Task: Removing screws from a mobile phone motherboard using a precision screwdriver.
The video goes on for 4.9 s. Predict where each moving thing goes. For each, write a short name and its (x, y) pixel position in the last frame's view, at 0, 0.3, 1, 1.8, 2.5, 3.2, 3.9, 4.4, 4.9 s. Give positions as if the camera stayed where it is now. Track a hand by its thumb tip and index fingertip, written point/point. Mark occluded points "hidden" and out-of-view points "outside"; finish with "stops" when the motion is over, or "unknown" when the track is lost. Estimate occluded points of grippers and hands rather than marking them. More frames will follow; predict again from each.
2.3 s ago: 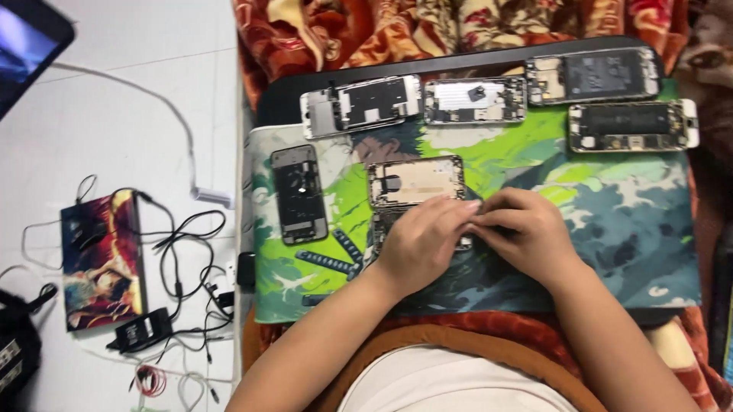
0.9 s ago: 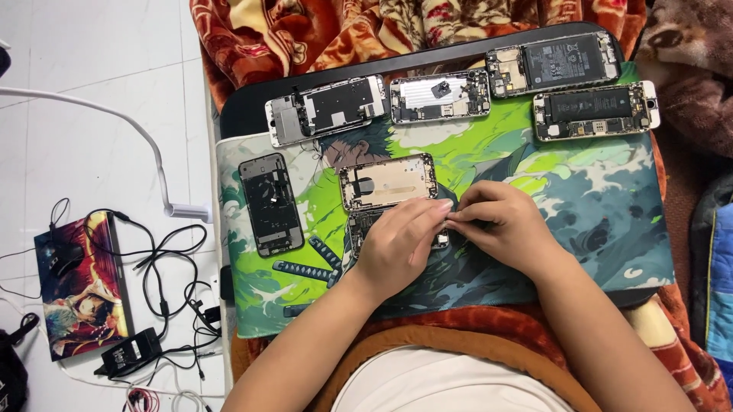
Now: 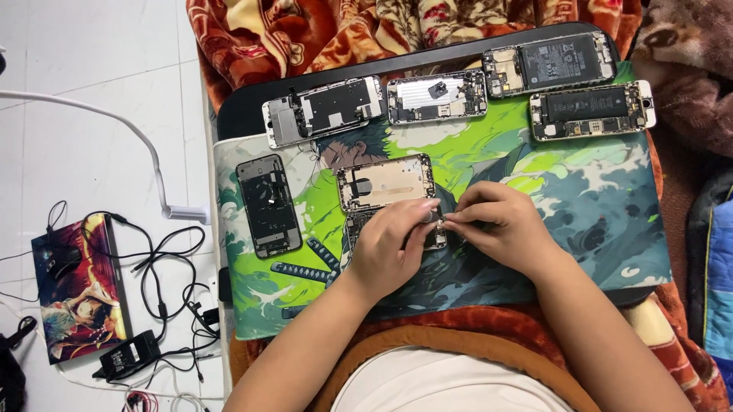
precision screwdriver: (434, 214) (427, 218) (431, 212) hidden hidden (424, 210) (402, 209) (417, 220) hidden
left hand: (433, 220)/(435, 200) (435, 222)/(429, 200) (436, 218)/(438, 197) (437, 232)/(467, 210) (441, 225)/(464, 204) (432, 217)/(422, 193) (412, 218)/(393, 195) (422, 227)/(416, 205) (431, 230)/(437, 212)
right hand: (452, 222)/(453, 220) (448, 221)/(448, 221) (455, 205)/(454, 203) (458, 204)/(454, 208) (459, 208)/(454, 207) (449, 213)/(448, 212) (456, 212)/(448, 204) (456, 202)/(455, 201) (449, 208)/(448, 207)

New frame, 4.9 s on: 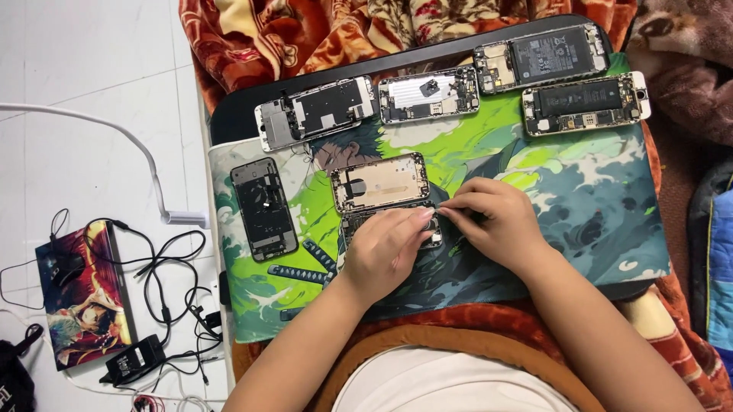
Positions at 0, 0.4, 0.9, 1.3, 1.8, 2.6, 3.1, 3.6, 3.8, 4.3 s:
precision screwdriver: hidden hidden hidden hidden (407, 213) (406, 213) (422, 221) (427, 224) hidden hidden
left hand: (429, 229)/(434, 211) (430, 248)/(460, 229) (419, 259)/(449, 234) (430, 229)/(444, 210) (413, 221)/(394, 193) (413, 219)/(397, 196) (427, 227)/(432, 200) (431, 227)/(441, 201) (434, 228)/(446, 206) (427, 253)/(460, 227)
right hand: (448, 207)/(446, 205) (452, 210)/(451, 209) (446, 209)/(446, 211) (449, 208)/(446, 207) (440, 220)/(436, 218) (442, 218)/(437, 216) (451, 201)/(450, 199) (448, 209)/(445, 208) stops

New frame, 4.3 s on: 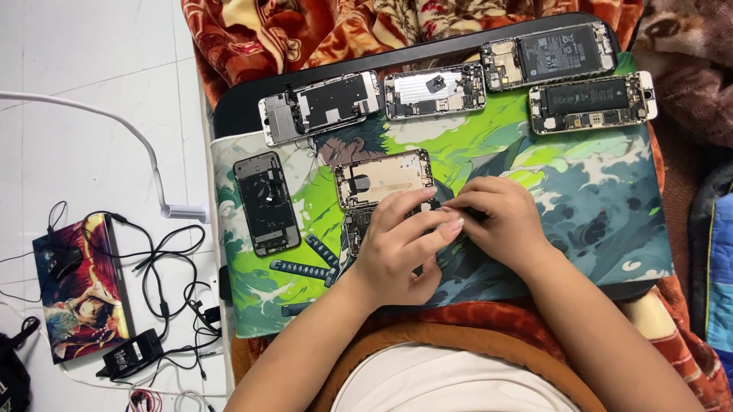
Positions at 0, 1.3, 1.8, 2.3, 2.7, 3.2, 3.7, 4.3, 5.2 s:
left hand: (432, 249)/(467, 223) (424, 213)/(406, 187) (424, 213)/(408, 183) (424, 216)/(413, 192) (428, 216)/(418, 196) (423, 226)/(420, 199) (431, 239)/(446, 218) (431, 241)/(460, 232) (427, 268)/(464, 248)
right hand: (451, 205)/(452, 206) (447, 209)/(445, 212) (448, 208)/(445, 210) (448, 211)/(445, 211) (448, 211)/(447, 211) (454, 201)/(447, 201) (447, 209)/(449, 209) (445, 213)/(451, 217) (445, 214)/(454, 221)

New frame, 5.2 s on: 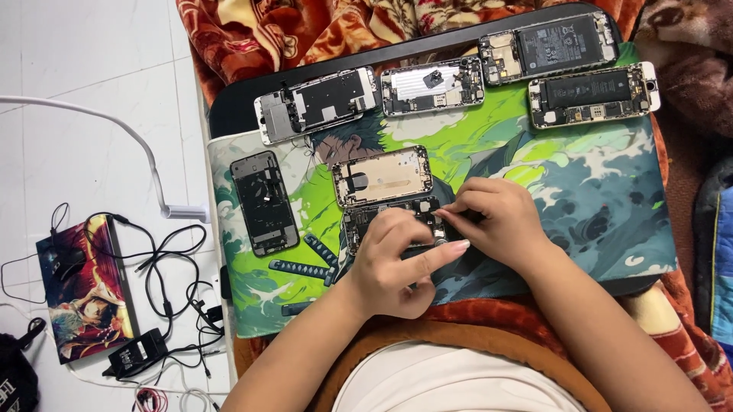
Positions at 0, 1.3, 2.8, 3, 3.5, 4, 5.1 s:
precision screwdriver: hidden (412, 220) (356, 176) (352, 176) (315, 181) (323, 183) (203, 289)
lap table with green anime mat: (432, 175) (432, 175) (432, 175) (432, 175) (432, 175) (432, 175) (420, 190)
left hand: (427, 265)/(465, 245) (415, 224)/(404, 196) (366, 179)/(334, 160) (359, 181)/(325, 162) (327, 185)/(283, 169) (329, 184)/(286, 166) (191, 285)/(195, 254)
right hand: (445, 210)/(455, 217) (449, 208)/(452, 210) (455, 191)/(449, 188) (454, 190)/(448, 187) (451, 192)/(448, 188) (453, 187)/(445, 184) (677, 214)/(669, 217)

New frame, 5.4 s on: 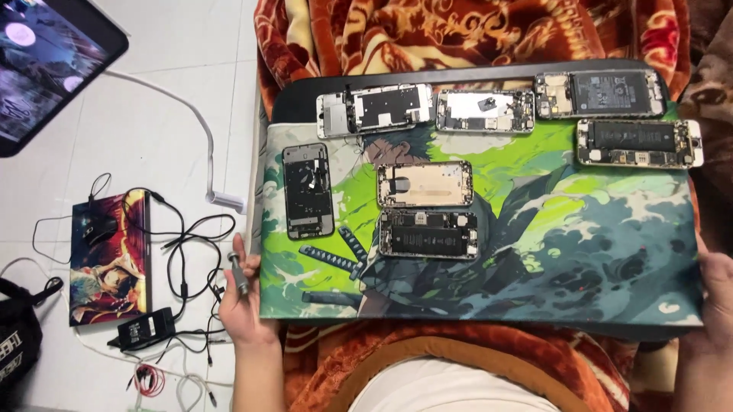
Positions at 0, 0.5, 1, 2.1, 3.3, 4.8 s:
precision screwdriver: (238, 276) (231, 255) (371, 127) (318, 188) (383, 336) (250, 301)
left hand: (230, 268)/(237, 239) (222, 250)/(205, 224) (387, 132)/(341, 97) (332, 194)/(315, 164) (392, 343)/(415, 353) (284, 287)/(291, 285)
right hand: (714, 260)/(695, 255) (666, 242)/(676, 244) (433, 183)/(439, 186) (479, 259)/(491, 271) (533, 402)/(487, 347) unknown

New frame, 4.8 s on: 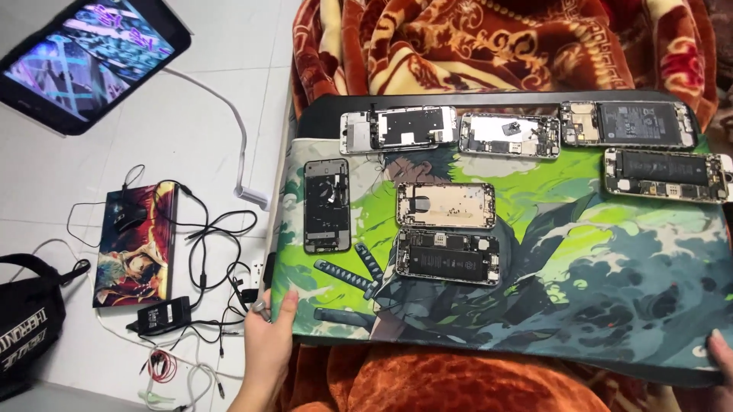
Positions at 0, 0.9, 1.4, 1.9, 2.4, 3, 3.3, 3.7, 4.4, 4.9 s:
precision screwdriver: (259, 307) (266, 309) (403, 182) (447, 189) (455, 196) (480, 205) (470, 198) (475, 205) (477, 204) (440, 184)
left hand: (293, 296)/(300, 294) (284, 303)/(277, 292) (416, 168)/(441, 170) (471, 188)/(471, 173) (470, 200)/(470, 162) (486, 212)/(493, 178) (478, 203)/(476, 168) (483, 210)/(486, 177) (483, 210)/(488, 177) (451, 186)/(433, 154)

